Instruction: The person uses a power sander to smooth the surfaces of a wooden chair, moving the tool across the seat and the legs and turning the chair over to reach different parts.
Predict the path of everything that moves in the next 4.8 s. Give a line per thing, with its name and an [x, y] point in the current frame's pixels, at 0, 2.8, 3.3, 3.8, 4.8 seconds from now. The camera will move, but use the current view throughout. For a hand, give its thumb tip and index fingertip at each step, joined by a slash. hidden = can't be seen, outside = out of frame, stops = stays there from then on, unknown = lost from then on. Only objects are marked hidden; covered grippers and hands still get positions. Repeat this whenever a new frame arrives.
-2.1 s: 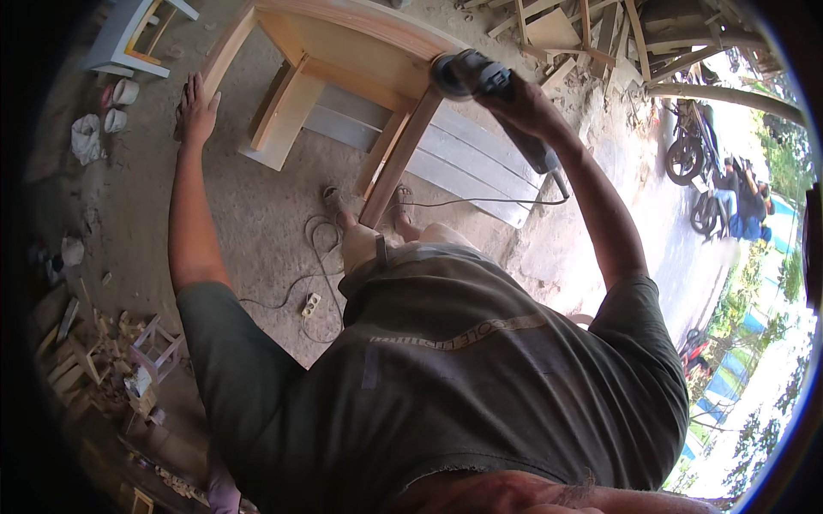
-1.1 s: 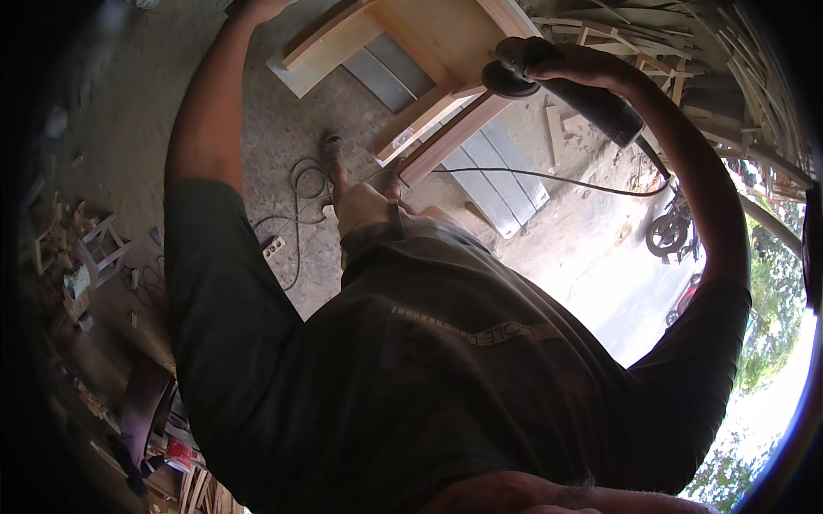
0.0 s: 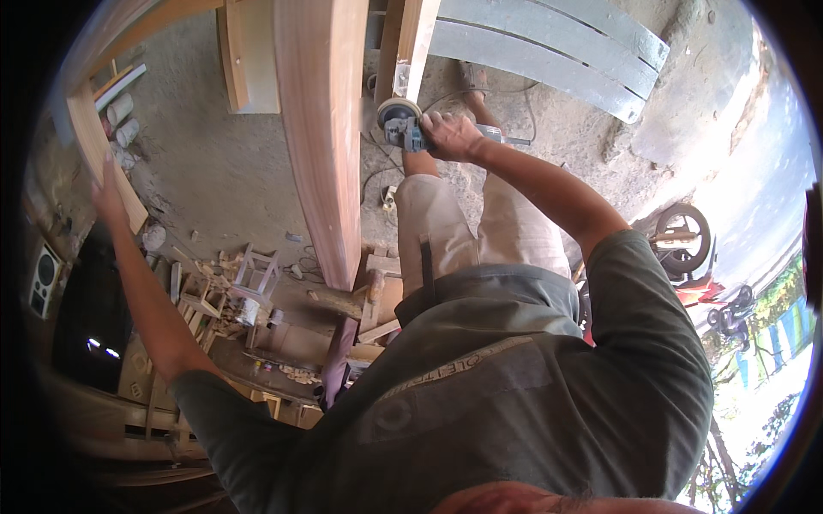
corded power sander: [424, 132] [427, 62] [422, 88] [431, 123] [454, 36]
unpainted wooden chair: [302, 64] hidden hidden [440, 14] [314, 10]
right hand: [433, 136]/[432, 117] [414, 83]/[425, 41] [414, 114]/[422, 71] [459, 142]/[454, 113] [454, 55]/[461, 23]

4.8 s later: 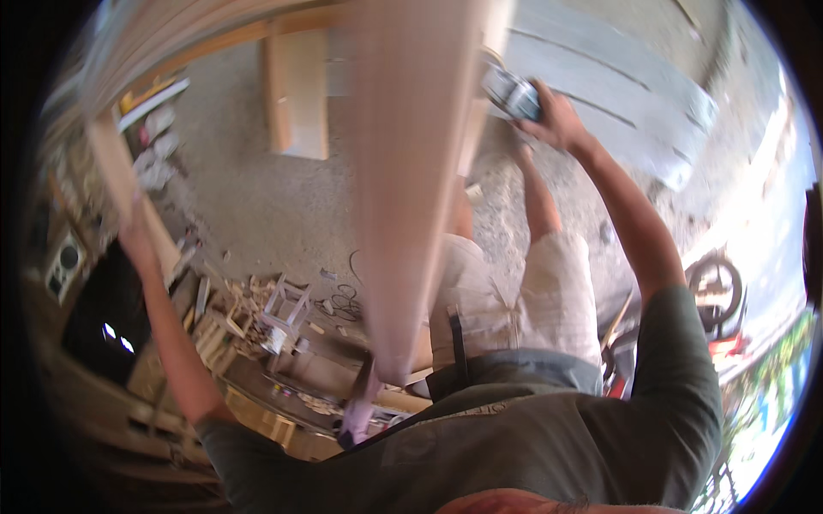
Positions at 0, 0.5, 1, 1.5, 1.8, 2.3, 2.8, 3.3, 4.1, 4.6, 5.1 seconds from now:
corded power sander: [517, 98] [316, 132] [280, 141] [276, 65] [272, 75] [280, 159] [279, 122] [283, 81] [318, 194] [327, 225] [311, 170]
unpainted wooden chair: [366, 51] [325, 30] [325, 6] outside [310, 15] [318, 8] [301, 25] [313, 5] [317, 6] [251, 53] [138, 175]
left hand: [137, 196]/[138, 199] [146, 188]/[146, 192] [145, 188]/[145, 193] [143, 186]/[142, 191] [143, 191]/[141, 190] [142, 194]/[142, 194] [141, 192]/[143, 192] [143, 191]/[145, 191] [148, 186]/[147, 188] [149, 177]/[148, 181] [156, 179]/[148, 174]
right hand: [516, 121]/[523, 83] [330, 153]/[327, 119] [291, 160]/[286, 126] [274, 82]/[283, 50] [274, 91]/[280, 59] [295, 167]/[286, 140] [291, 138]/[288, 109] [287, 99]/[290, 64] [331, 217]/[332, 179] [322, 250]/[342, 213] [282, 164]/[280, 138]

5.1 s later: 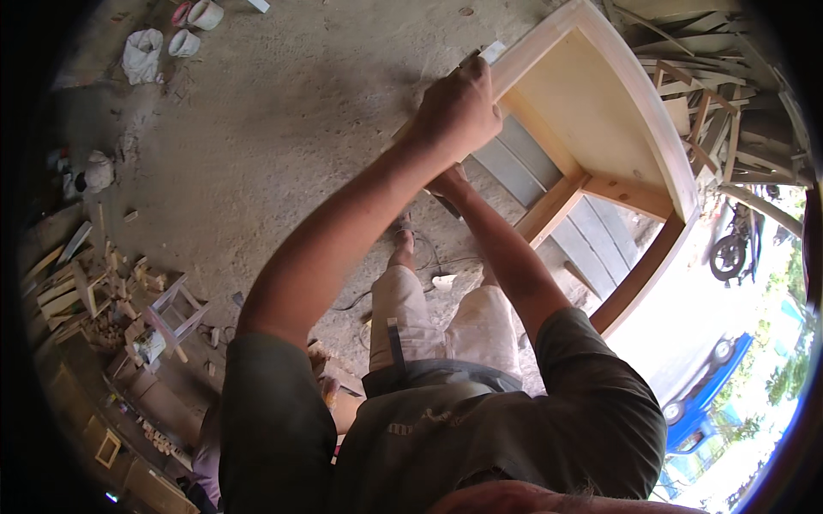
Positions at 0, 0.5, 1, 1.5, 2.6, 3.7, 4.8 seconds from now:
corded power sander: [444, 199] [477, 94] [391, 180] [515, 243] [646, 400] [702, 303] [643, 320]
unpainted wooden chair: [585, 128] [563, 100] [565, 114] [603, 138] [697, 235] [652, 221] [600, 186]
left hand: [489, 100]/[472, 80] [493, 112]/[483, 90] [487, 106]/[478, 92] [493, 75]/[467, 59] [734, 169]/[712, 151] [636, 205]/[608, 148] [374, 111]/[334, 84]
right hand: [416, 175]/[429, 154] [457, 103]/[482, 88] [390, 204]/[403, 181] [494, 265]/[527, 245] [652, 397]/[650, 395] [696, 311]/[703, 297] [643, 341]/[657, 307]

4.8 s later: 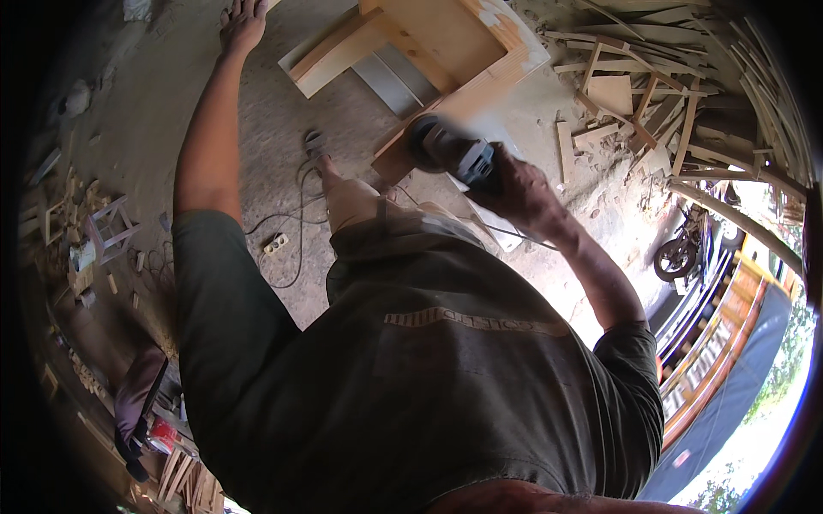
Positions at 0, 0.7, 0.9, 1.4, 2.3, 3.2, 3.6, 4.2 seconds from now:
corded power sander: [465, 161] [486, 140] [552, 112] [497, 11] [492, 4] outside outside outside
unpainted wooden chair: [431, 51] [434, 29] [428, 11] outside outside outside stops
left hand: [259, 4]/outside [265, 1]/outside [266, 1]/outside [275, 7]/outside [272, 6]/outside [282, 6]/outside [261, 101]/[244, 90] [299, 169]/[306, 167]
right hand: [472, 191]/[489, 151] [471, 165]/[496, 135] [531, 108]/[555, 107] outside/[507, 11] outside/[505, 7] outside outside [282, 2]/outside

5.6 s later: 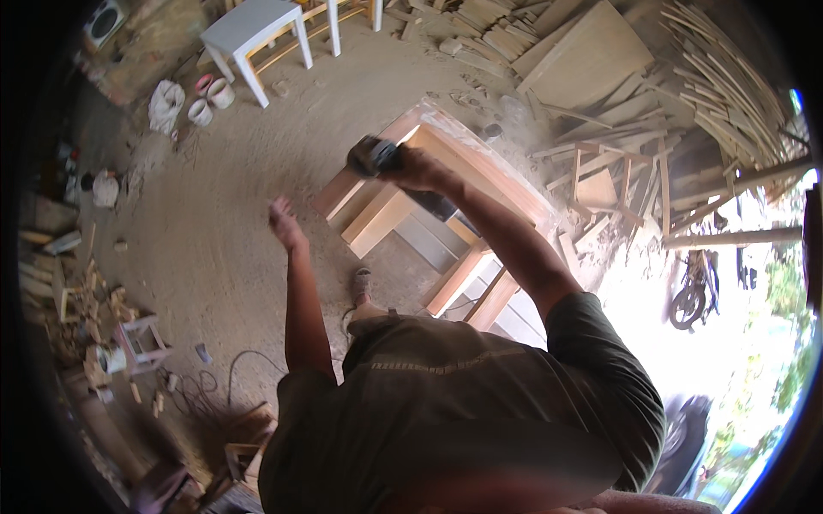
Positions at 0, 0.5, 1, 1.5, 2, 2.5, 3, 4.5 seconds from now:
corded power sander: [396, 170] [464, 139] [565, 249] [480, 150] [480, 154] [494, 158] [571, 249] [567, 242]
unpainted wooden chair: [444, 180] [461, 188] [468, 187] [448, 176] [445, 178] [452, 181] [464, 186] [477, 191]
left hand: [274, 198]/[283, 195] [363, 169]/[336, 167] [371, 175]/[338, 176] [374, 177]/[342, 174] [377, 177]/[345, 174] [375, 177]/[342, 175] stops
right hand: [383, 175]/[396, 151] [449, 134]/[464, 134] [552, 238]/[568, 242] [461, 138]/[475, 143] [463, 150]/[475, 147] [479, 157]/[487, 152] [559, 238]/[575, 238] [556, 226]/[574, 232]

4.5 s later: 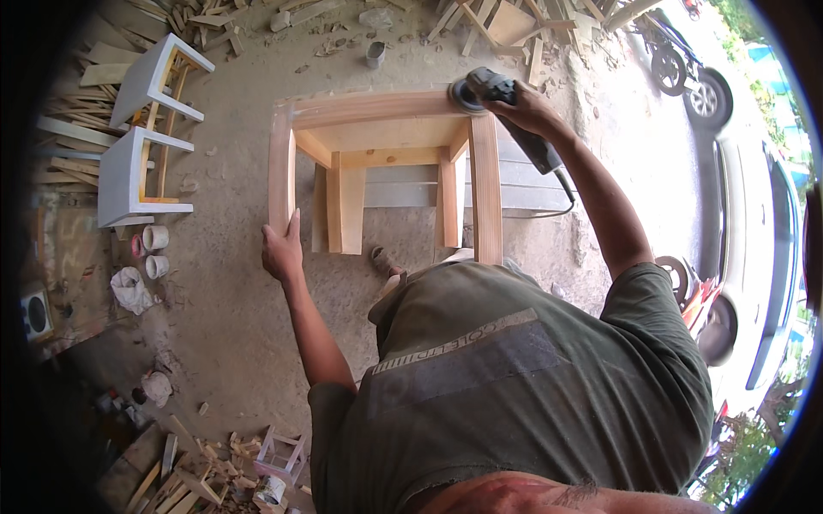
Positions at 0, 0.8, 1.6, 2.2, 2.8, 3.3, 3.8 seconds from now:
corded power sander: [508, 109] [499, 129] [310, 114] [300, 219] [388, 99] [483, 123] [305, 114]
unpainted wooden chair: [383, 141] [388, 143] [386, 147] [361, 150] [383, 142] [388, 144] [376, 146]
left hand: [298, 213]/[276, 234] [295, 213]/[273, 233] [274, 214]/[273, 224] [323, 322]/[300, 333] [293, 210]/[266, 218] [280, 205]/[271, 221] [282, 205]/[271, 218]
right hand: [485, 105]/[508, 93] [473, 127]/[497, 111] [289, 125]/[313, 95] [291, 244]/[290, 201] [361, 111]/[379, 90] [460, 118]/[481, 106] [284, 135]/[295, 114]

